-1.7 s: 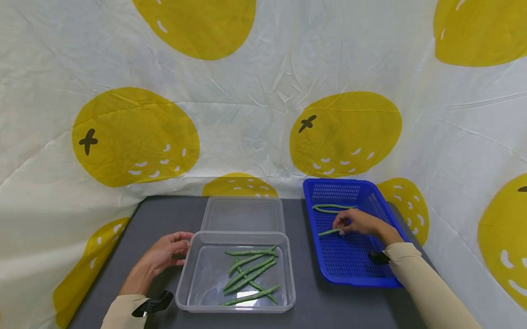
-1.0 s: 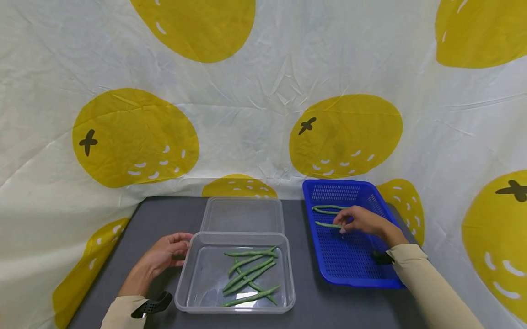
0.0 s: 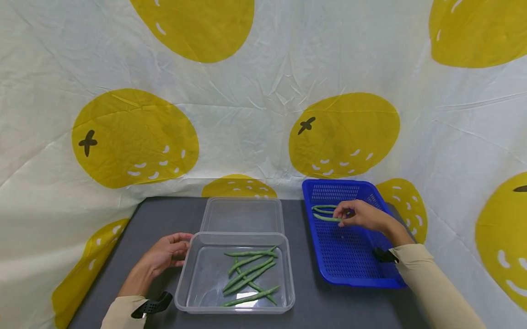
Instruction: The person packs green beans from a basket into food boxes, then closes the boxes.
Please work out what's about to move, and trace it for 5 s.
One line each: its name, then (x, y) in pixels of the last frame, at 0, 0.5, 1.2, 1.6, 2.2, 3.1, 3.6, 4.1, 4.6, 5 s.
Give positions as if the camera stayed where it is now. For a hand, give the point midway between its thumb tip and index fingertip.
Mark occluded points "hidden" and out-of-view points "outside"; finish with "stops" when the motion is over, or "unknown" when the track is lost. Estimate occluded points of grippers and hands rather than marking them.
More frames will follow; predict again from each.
green bean: (329, 219) (322, 218) (306, 219) (298, 221) (284, 228) (254, 246) (253, 288) stops
right hand: (344, 222) (335, 221) (320, 224) (312, 227) (298, 233) (269, 251) (261, 258) (274, 250) (286, 244) (295, 235)

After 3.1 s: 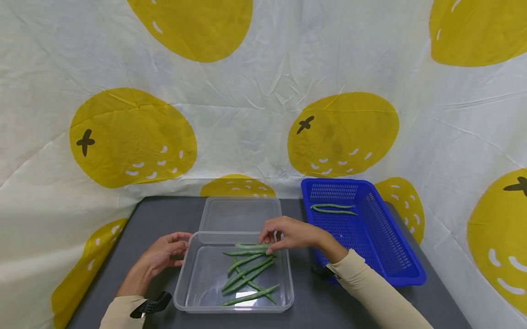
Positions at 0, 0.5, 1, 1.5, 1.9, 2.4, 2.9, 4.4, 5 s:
green bean: (254, 247) (253, 288) stops
green bean: (333, 211) (333, 211) (333, 211) (333, 211) (333, 211) (333, 211) (333, 211) (331, 222) (333, 227)
right hand: (269, 252) (261, 260) (274, 252) (285, 246) (294, 236) (307, 223) (319, 216) (337, 215) (341, 218)

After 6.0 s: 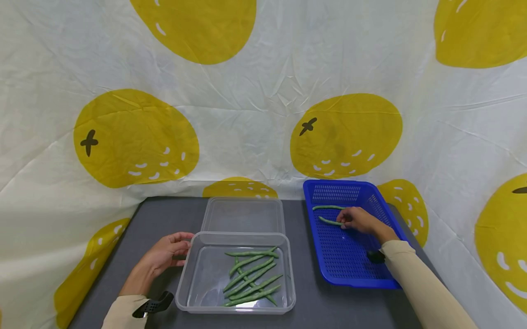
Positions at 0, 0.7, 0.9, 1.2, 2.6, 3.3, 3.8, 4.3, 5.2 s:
green bean: (333, 222) (332, 219) (331, 218) (329, 217) (295, 228) (274, 238) (255, 246) (241, 250) (251, 280)
right hand: (346, 225) (345, 224) (343, 223) (341, 223) (308, 234) (286, 244) (268, 251) (255, 256) (287, 235)

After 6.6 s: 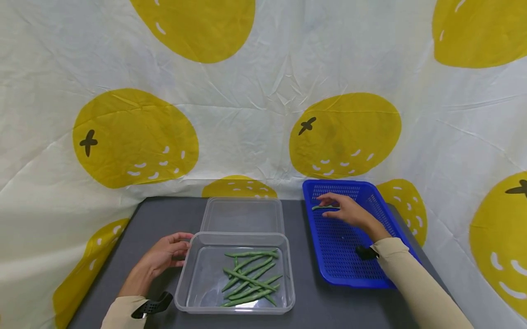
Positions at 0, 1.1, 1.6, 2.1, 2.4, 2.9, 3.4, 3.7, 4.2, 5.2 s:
green bean: (332, 207) (332, 207) (331, 208) (331, 209) (331, 214) (332, 219) (332, 216) (331, 214) (330, 214) (326, 215)
right hand: (326, 208) (332, 208) (334, 211) (338, 212) (340, 215) (340, 219) (342, 219) (343, 218) (341, 218) (337, 220)

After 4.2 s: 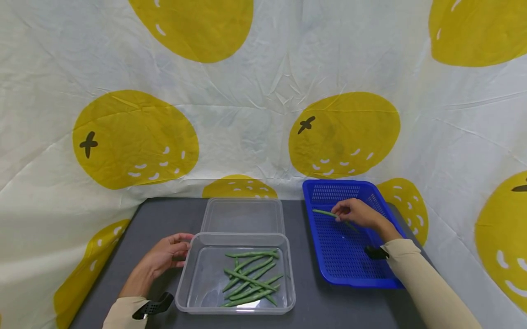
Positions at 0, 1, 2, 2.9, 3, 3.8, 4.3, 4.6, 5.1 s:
green bean: (329, 213) (325, 213) (302, 217) (282, 231) (280, 233) (256, 254) (257, 274) stops
right hand: (341, 217) (338, 219) (315, 223) (296, 238) (292, 240) (270, 260) (259, 265) (260, 250) (272, 212)

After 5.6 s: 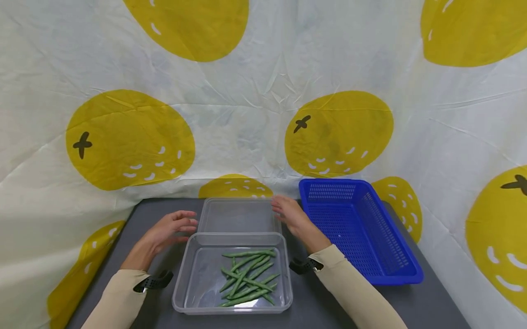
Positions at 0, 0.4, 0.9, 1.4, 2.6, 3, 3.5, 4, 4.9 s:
translucent plastic box lid: (239, 217) (239, 217) (239, 215) (235, 205) (234, 216) (236, 227) (233, 249) (233, 267) (232, 270)
left hand: (199, 218) (198, 208) (196, 208) (190, 201) (191, 208) (195, 217) (193, 226) (192, 242) (195, 240)
right hand: (279, 198) (286, 201) (286, 206) (285, 199) (285, 205) (289, 203) (286, 225) (287, 236) (285, 237)

